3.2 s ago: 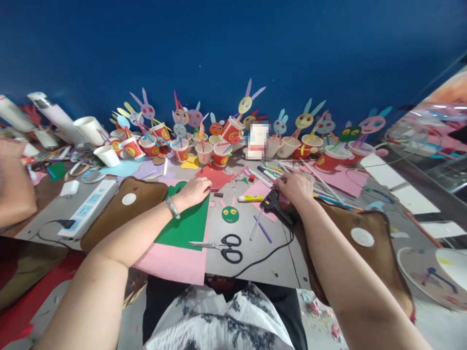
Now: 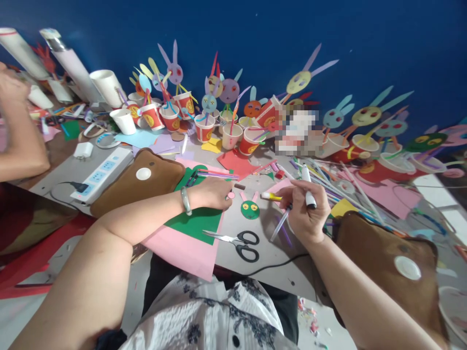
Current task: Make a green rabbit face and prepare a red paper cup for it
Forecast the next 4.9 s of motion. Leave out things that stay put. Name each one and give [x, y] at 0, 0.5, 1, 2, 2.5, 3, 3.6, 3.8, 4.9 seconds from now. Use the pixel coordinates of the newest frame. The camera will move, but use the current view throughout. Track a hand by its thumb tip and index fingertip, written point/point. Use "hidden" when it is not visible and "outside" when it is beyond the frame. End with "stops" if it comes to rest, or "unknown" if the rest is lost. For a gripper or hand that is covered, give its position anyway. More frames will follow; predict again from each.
white marker with black end: [307, 188] [301, 188] [298, 194] [277, 210] [275, 212] stops
left hand: [229, 199]/[227, 197] [230, 196]/[230, 194] [234, 197]/[227, 199] [231, 208]/[231, 212] [230, 207]/[230, 213] [231, 207]/[235, 213] stops
right hand: [295, 189]/[289, 184] [288, 192]/[281, 188] [289, 192]/[281, 179] [259, 206]/[263, 208] [257, 209]/[261, 213] [257, 209]/[259, 212] [257, 209]/[261, 212] [258, 209]/[262, 212] [255, 211]/[257, 213]

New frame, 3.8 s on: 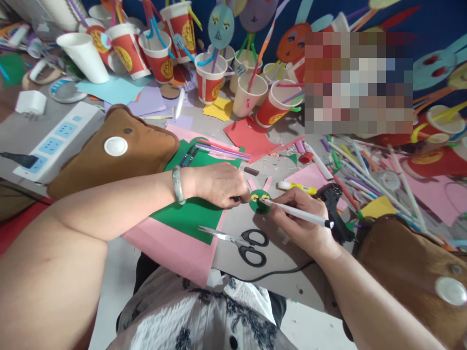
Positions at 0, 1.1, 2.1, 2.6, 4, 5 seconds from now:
white marker with black end: [299, 213] [294, 215] [331, 211] [310, 207] stops
right hand: [273, 204]/[278, 209] [268, 206]/[271, 209] [299, 198]/[303, 199] [285, 202]/[290, 206] stops

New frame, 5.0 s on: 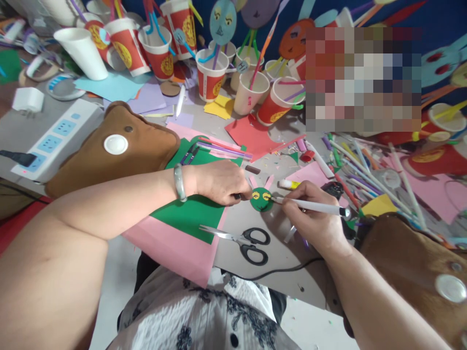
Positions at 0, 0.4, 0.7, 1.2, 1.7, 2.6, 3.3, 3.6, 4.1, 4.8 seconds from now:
white marker with black end: [312, 205] [312, 205] [310, 205] [310, 205] [334, 208] [342, 204] [321, 202] [317, 204] [318, 215] [318, 219]
black marker cap: [237, 196] [237, 196] [237, 196] [237, 196] [242, 189] [268, 204] [265, 200] [263, 203] [262, 209] [284, 240]
left hand: [237, 195]/[239, 202] [237, 195]/[239, 202] [236, 195]/[239, 202] [235, 195]/[239, 202] [244, 191]/[253, 196] [276, 216]/[276, 216] [275, 212]/[271, 209] [276, 217]/[285, 206] [275, 223]/[296, 207] [218, 133]/[225, 135]
right hand: [287, 201]/[292, 205] [288, 200]/[292, 204] [286, 200]/[290, 204] [285, 201]/[288, 204] [310, 189]/[315, 186] [306, 207]/[329, 187] [294, 204]/[295, 191] [290, 206]/[288, 194] [282, 213]/[286, 204] [284, 206]/[295, 214]

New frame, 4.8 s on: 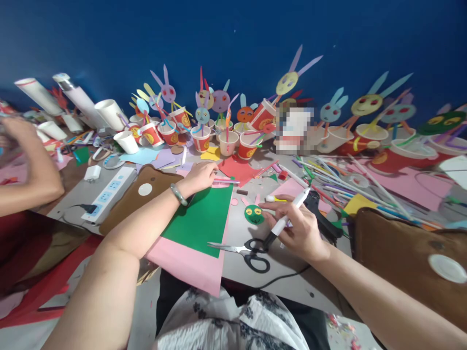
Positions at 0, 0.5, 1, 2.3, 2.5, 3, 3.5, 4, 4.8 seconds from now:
white marker with black end: [286, 218] [281, 215] [264, 234] [263, 221] stops
black marker cap: [269, 239] [267, 239] [267, 262] [262, 251] stops
left hand: [212, 172]/[218, 172] [235, 197]/[234, 196] [239, 209]/[228, 207] [237, 211]/[238, 214] [240, 209]/[235, 213] [235, 199]/[229, 200] [231, 192]/[231, 195] [232, 195]/[231, 196] [226, 189]/[228, 191]
right hand: [264, 213]/[269, 217] [261, 215]/[262, 213] [253, 232]/[246, 232] [251, 226]/[244, 219] stops

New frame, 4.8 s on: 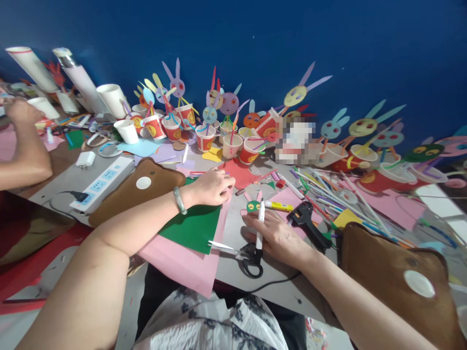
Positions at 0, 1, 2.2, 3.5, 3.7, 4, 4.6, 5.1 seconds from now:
white marker with black end: [260, 227] [260, 227] [260, 227] [250, 223] stops
black marker cap: [258, 256] [257, 256] [257, 255] [249, 250] stops
left hand: [226, 191]/[228, 193] [232, 198]/[228, 197] [238, 216]/[239, 215] [247, 155]/[256, 148] unknown

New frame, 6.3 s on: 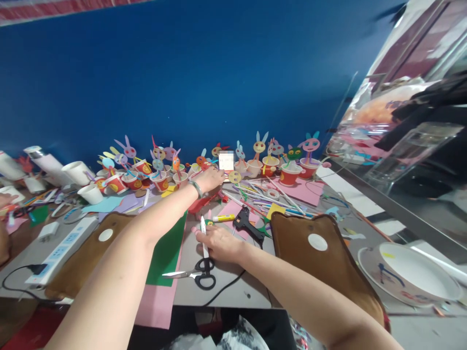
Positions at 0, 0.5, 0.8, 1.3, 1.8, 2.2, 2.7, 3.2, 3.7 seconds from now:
red paper cup with yellow, purple-eared rabbit: [219, 179] [208, 165] [208, 161] [200, 156] [196, 156] [200, 156] [197, 154] [197, 156] [200, 157]
left hand: [219, 178]/[223, 180] [207, 166]/[210, 164] [205, 161]/[206, 163] [200, 151]/[203, 151] [196, 148]/[197, 153] [194, 149]/[196, 154] [191, 146]/[193, 151] [192, 150]/[194, 152] [198, 155]/[195, 153]

